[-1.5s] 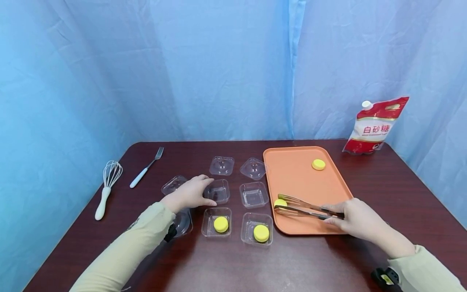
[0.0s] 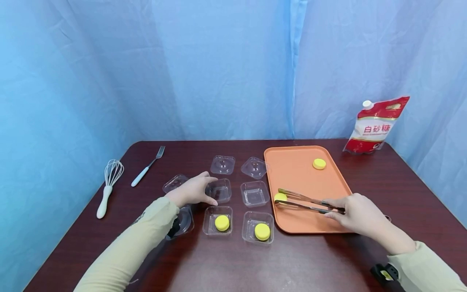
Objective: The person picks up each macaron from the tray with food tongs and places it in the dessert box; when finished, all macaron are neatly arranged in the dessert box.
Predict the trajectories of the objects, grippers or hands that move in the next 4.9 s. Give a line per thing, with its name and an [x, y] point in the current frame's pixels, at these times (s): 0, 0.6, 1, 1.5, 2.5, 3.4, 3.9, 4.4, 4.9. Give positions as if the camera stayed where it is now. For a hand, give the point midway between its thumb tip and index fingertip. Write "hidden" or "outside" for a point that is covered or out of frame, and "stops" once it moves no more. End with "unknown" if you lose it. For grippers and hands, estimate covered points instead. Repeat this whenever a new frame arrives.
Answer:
metal food tongs: [312, 204] [304, 196] [293, 191] [279, 187] [256, 189] [247, 191] stops
yellow macaron: [281, 198] [270, 189] [260, 185] [248, 182] [229, 188] [221, 191] [219, 190] [215, 190] [217, 195]
right hand: [325, 209] [315, 200] [305, 196] [291, 191] [270, 189] [259, 191] stops

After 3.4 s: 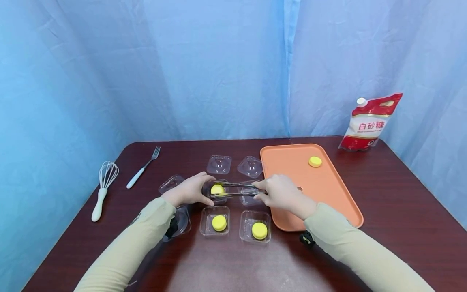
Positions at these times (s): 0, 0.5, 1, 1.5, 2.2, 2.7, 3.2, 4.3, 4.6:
metal food tongs: [244, 190] [242, 189] [240, 188] [242, 188] [253, 185] [270, 183] [297, 175] [336, 167] [336, 167]
left hand: [220, 191] [220, 191] [220, 191] [220, 192] [220, 191] [221, 189] [231, 183] [250, 186] [251, 187]
right hand: [255, 190] [252, 189] [251, 188] [254, 189] [265, 187] [278, 185] [306, 179] [342, 172] [342, 173]

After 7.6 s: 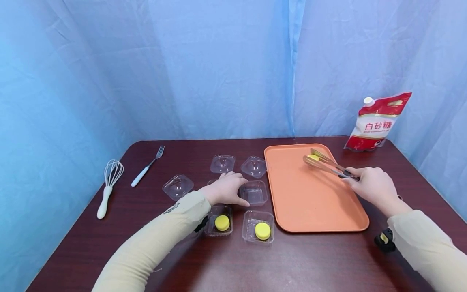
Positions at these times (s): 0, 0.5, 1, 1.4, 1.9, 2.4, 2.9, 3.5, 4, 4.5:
metal food tongs: [338, 170] [335, 171] [329, 176] [323, 178] [313, 183] [301, 187] [290, 190] [284, 193] stops
yellow macaron: [312, 159] [308, 160] [301, 164] [293, 166] [284, 173] [272, 179] [262, 184] [258, 189] [251, 189] [254, 192]
right hand: [348, 174] [344, 175] [339, 180] [333, 184] [323, 189] [312, 193] [302, 194] [295, 196] stops

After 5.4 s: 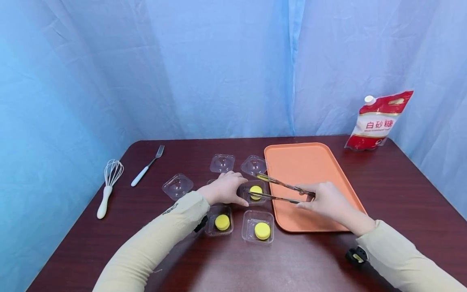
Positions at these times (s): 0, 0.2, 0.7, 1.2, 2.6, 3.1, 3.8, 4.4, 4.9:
metal food tongs: [287, 191] [290, 187] [305, 183] [340, 172] [374, 185] stops
right hand: [299, 198] [301, 196] [315, 188] [344, 175] [377, 182] [380, 183] unknown

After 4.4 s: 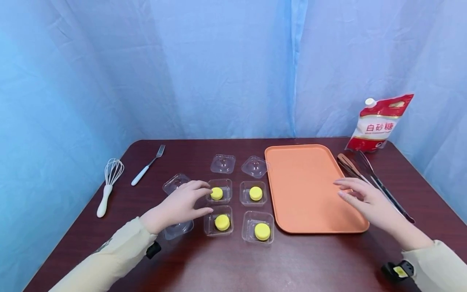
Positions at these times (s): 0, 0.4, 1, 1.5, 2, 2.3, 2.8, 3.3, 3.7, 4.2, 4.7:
clear plastic domed lid: [179, 226] [179, 226] [179, 226] [178, 221] [174, 220] [173, 218] [174, 213] [185, 207] [207, 199] [231, 194] [247, 194]
left hand: [217, 201] [197, 211] [188, 226] [186, 231] [182, 229] [180, 225] [174, 214] [185, 205] [203, 199] [225, 193] [238, 190]
right hand: [338, 187] [317, 198] [294, 206] [285, 211] [278, 213] [274, 214] [271, 216] [266, 215] [260, 209] [259, 202] [258, 201]

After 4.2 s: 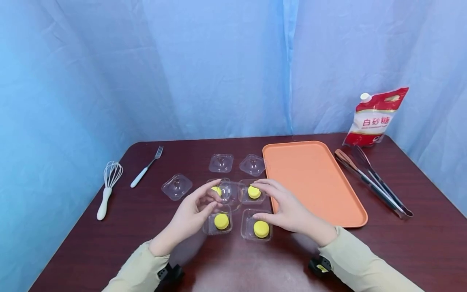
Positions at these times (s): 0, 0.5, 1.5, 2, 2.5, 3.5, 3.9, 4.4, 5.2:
clear plastic domed lid: [227, 192] [243, 191] [251, 200] [253, 212] [254, 221] [255, 224] stops
left hand: [223, 192] [236, 188] [248, 198] [249, 208] [251, 217] [253, 222] stops
right hand: [257, 200] [256, 199] [258, 201] [259, 209] [259, 217] [261, 221] stops

